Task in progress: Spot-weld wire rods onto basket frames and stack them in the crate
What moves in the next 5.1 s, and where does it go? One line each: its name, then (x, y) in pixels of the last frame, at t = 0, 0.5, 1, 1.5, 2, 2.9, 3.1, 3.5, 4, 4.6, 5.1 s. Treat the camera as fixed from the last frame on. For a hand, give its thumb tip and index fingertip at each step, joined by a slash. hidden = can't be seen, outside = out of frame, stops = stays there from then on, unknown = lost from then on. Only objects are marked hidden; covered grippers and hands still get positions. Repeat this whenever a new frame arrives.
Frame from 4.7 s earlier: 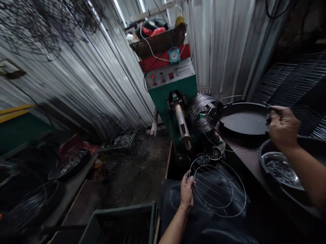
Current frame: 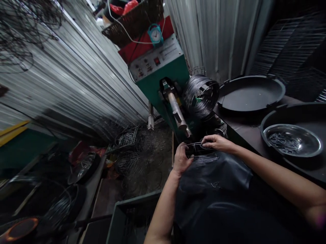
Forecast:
round wire basket frame with crossbars: (201, 153) (197, 153) (192, 146) (192, 141) (192, 141) (192, 142) (193, 143) (192, 145) (195, 144) (195, 144) (200, 147)
large wire ring: (200, 148) (196, 149) (191, 143) (191, 139) (191, 138) (191, 139) (191, 139) (191, 140) (195, 139) (195, 140) (200, 143)
left hand: (191, 155)/(189, 149) (188, 156)/(187, 151) (185, 149)/(184, 149) (185, 144)/(185, 144) (185, 144)/(184, 144) (184, 144)/(183, 144) (184, 144)/(183, 144) (184, 144)/(183, 144) (187, 145)/(184, 141) (209, 148)/(200, 144) (206, 150)/(198, 142)
right hand: (201, 146)/(202, 146) (198, 147)/(201, 149) (196, 142)/(196, 143) (196, 138)/(197, 139) (195, 136)/(196, 137) (195, 136)/(196, 137) (194, 135)/(195, 137) (193, 136)/(195, 137) (208, 138)/(208, 138) (211, 138)/(212, 141) (208, 143)/(209, 142)

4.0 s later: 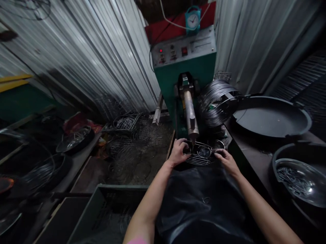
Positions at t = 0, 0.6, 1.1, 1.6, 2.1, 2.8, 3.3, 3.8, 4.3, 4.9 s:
round wire basket frame with crossbars: (199, 154) (199, 154) (205, 160) (193, 154) (194, 153) (196, 153) (198, 154) (195, 152) (197, 153) (200, 156)
large wire ring: (200, 149) (200, 150) (206, 156) (194, 150) (195, 149) (197, 149) (199, 151) (195, 149) (198, 150) (201, 153)
left hand: (190, 153)/(188, 148) (213, 164)/(204, 156) (210, 165)/(203, 154) (202, 159)/(196, 157) (199, 158)/(191, 154) (199, 155)/(191, 153) (195, 154)/(189, 154) (184, 148)/(182, 149) (203, 165)/(191, 156) (207, 164)/(195, 156)
right hand: (215, 152)/(214, 151) (219, 154)/(218, 156) (215, 159)/(216, 157) (204, 154)/(203, 148) (202, 152)/(202, 146) (208, 152)/(210, 156) (215, 160)/(214, 158) (202, 148)/(203, 150) (217, 162)/(217, 160) (219, 165)/(217, 164)

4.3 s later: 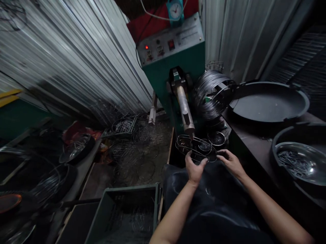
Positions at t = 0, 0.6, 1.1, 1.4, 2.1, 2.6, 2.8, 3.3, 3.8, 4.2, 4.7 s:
left hand: (204, 160)/(191, 153) (207, 158)/(194, 152) (196, 148)/(188, 147) (195, 149)/(189, 148) (182, 144)/(185, 147) (198, 151)/(190, 149) (198, 150)/(193, 149) (188, 149)/(189, 152) (185, 145)/(191, 147) (206, 164)/(195, 153) (208, 161)/(200, 156)
right hand: (217, 155)/(217, 154) (219, 158)/(217, 157) (204, 146)/(204, 147) (211, 151)/(210, 148) (202, 142)/(203, 144) (214, 151)/(213, 149) (213, 152)/(211, 150) (206, 151)/(204, 150) (199, 143)/(197, 144) (219, 155)/(219, 151) (220, 162)/(218, 163)

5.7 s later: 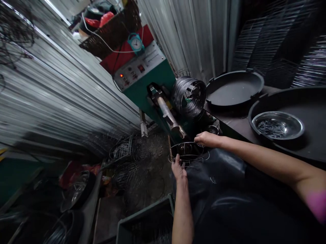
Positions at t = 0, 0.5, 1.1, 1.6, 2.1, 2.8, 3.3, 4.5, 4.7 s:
round wire basket frame with crossbars: (188, 154) (190, 154) (188, 151) (187, 146) stops
large wire ring: (188, 149) (190, 150) (187, 147) (186, 143) stops
left hand: (177, 154)/(177, 159) (179, 156)/(177, 158) (183, 153)/(179, 155) (190, 149)/(183, 150) (192, 148)/(185, 149) (189, 144)/(183, 146) (189, 143)/(184, 145) (179, 147)/(177, 148) (177, 146)/(177, 148)
right hand: (197, 144)/(195, 146) (199, 148)/(197, 148) (203, 146)/(201, 146) (203, 144)/(201, 142) (201, 143)/(200, 142) (197, 139)/(196, 139) (197, 139)/(196, 139) (193, 138)/(193, 139) (190, 137)/(191, 138)

